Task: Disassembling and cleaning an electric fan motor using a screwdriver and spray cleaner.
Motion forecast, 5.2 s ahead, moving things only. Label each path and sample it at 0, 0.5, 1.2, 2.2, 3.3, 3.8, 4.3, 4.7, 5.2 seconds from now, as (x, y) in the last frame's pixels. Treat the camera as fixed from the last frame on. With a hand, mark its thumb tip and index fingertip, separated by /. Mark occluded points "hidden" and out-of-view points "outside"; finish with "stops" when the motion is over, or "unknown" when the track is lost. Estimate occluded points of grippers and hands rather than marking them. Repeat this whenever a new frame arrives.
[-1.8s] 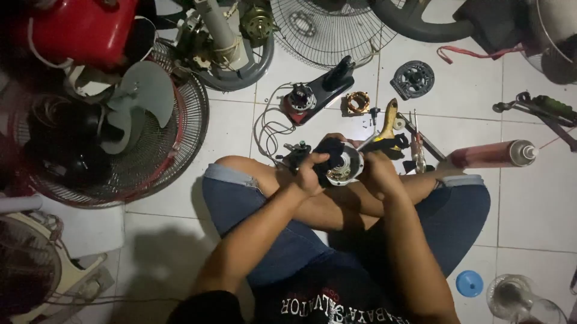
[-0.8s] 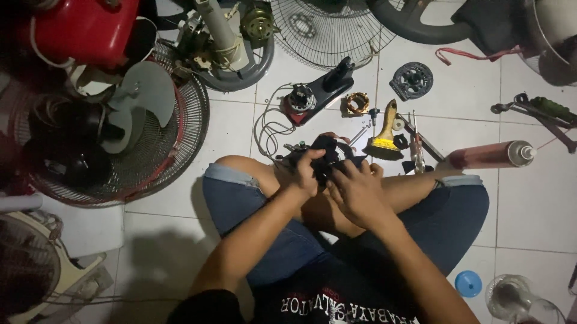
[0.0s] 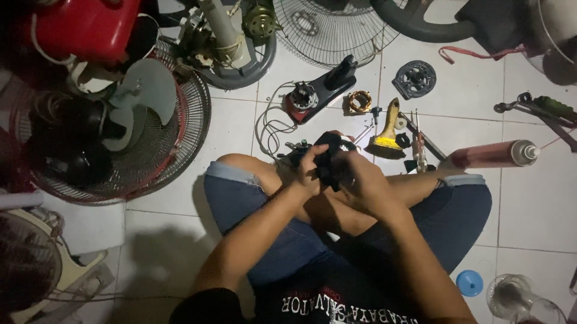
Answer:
silver motor end cap: (341, 153) (346, 162) (360, 163) (366, 162) (348, 152) (338, 153) (376, 148) (378, 150) (373, 160)
black cloth: (330, 159) (339, 163) (355, 174) (325, 161) (318, 151) (320, 168) (321, 147) (325, 144) (319, 163)
left hand: (323, 145)/(332, 145) (331, 163)/(346, 137) (371, 164)/(361, 159) (372, 189)/(366, 179) (309, 135)/(318, 135) (335, 144)/(340, 148) (319, 136)/(323, 143) (324, 143)/(313, 123) (306, 140)/(314, 154)
right hand: (338, 183)/(335, 156) (403, 145)/(428, 139) (383, 149)/(360, 146) (396, 140)/(369, 133) (380, 125)/(363, 127) (372, 127)/(351, 132) (415, 127)/(392, 128) (421, 132)/(397, 125) (411, 142)/(389, 140)

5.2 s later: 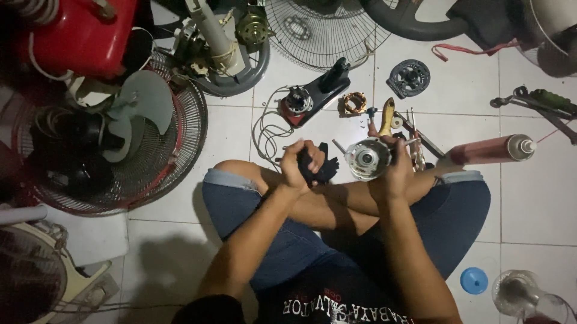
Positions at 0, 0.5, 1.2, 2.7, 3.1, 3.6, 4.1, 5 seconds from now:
silver motor end cap: (367, 159) (350, 164) (347, 163) (320, 157) (323, 159) (316, 155) (321, 159) (316, 159)
black cloth: (314, 164) (338, 172) (336, 167) (313, 158) (325, 155) (381, 149) (320, 160) (404, 152)
left hand: (300, 142)/(308, 155) (339, 164)/(341, 162) (329, 152)/(333, 131) (301, 127)/(330, 148) (317, 130)/(338, 142) (295, 135)/(326, 130) (305, 138)/(339, 133) (293, 143)/(331, 128)
right hand: (403, 140)/(382, 139) (365, 141)/(345, 145) (361, 136)/(339, 138) (324, 167)/(312, 166) (317, 163)/(320, 154) (393, 152)/(396, 142) (324, 171)/(323, 157) (409, 156)/(414, 148)

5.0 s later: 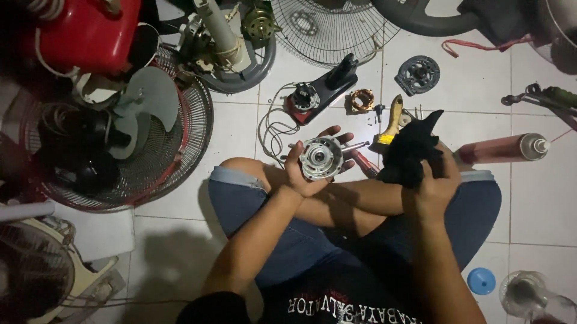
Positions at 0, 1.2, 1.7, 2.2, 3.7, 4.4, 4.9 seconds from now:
silver motor end cap: (320, 157) (319, 154) (322, 153) (327, 156) (335, 164) stops
red and black screwdriver: (363, 163) (370, 153) (373, 187) (363, 184) (376, 156) (377, 155) (372, 170)
left hand: (296, 141)/(336, 126) (303, 145)/(327, 129) (309, 140)/(331, 131) (316, 148)/(333, 135) (328, 136)/(349, 150) (322, 135)/(346, 148) (320, 138)/(348, 132)
right hand: (417, 155)/(422, 146) (376, 162)/(378, 155) (376, 198)/(384, 182) (361, 190)/(366, 178) (374, 149)/(387, 135) (370, 155)/(388, 133) (376, 179)/(387, 159)

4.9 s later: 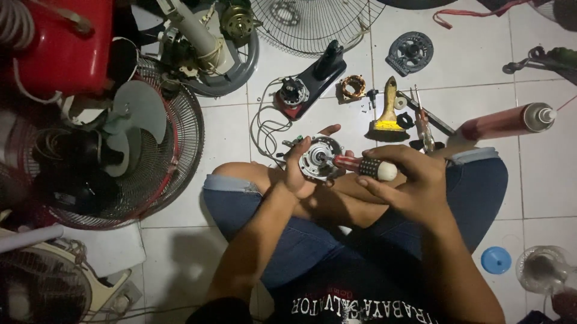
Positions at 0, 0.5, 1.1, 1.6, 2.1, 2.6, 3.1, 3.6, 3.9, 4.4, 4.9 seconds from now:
red and black screwdriver: (360, 166) (357, 161) (353, 145) (349, 138) (348, 137) (347, 133) (346, 136) (343, 132) (343, 131) (348, 147) (347, 145)
red spray can: (508, 121) (508, 121) (508, 121) (524, 126) (442, 212) (365, 218) stops
left hand: (306, 135)/(337, 125) (306, 138)/(336, 143) (304, 130)/(336, 136) (302, 128)/(334, 133) (302, 128)/(335, 133) (299, 127)/(332, 132) (295, 129)/(327, 131) stops
right hand: (363, 175)/(372, 153) (358, 170)/(371, 133) (516, 124)/(571, 126) (515, 124)/(533, 125) (415, 234)/(458, 195) (343, 219)/(354, 180) (341, 222)/(353, 185) (341, 219)/(355, 181) (333, 221)/(349, 183) (337, 222)/(354, 185) (337, 223)/(354, 189)

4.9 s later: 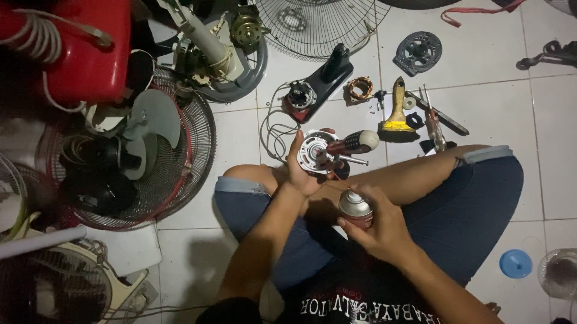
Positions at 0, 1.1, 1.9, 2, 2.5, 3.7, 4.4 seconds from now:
red and black screwdriver: (349, 144) (350, 151) (350, 155) stops
red spray can: (356, 214) (361, 213) (364, 216) (364, 216) (364, 217) (368, 211) (367, 209)
right hand: (338, 221)/(354, 187) (346, 224)/(359, 185) (345, 216)/(363, 178) (344, 217)/(362, 179) (345, 216)/(365, 178) (353, 224)/(365, 180) (348, 218)/(364, 178)

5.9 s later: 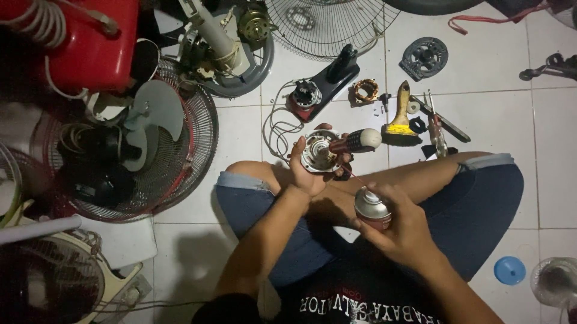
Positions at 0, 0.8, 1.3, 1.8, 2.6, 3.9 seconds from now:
red and black screwdriver: (352, 143) (345, 144) (350, 140) (355, 143) (306, 196) (312, 179)
red spray can: (372, 211) (533, 120) (543, 154) (537, 155) (506, 163) (554, 153)
right hand: (357, 225)/(372, 184) (532, 110)/(547, 109) (570, 137)/(570, 140) unknown

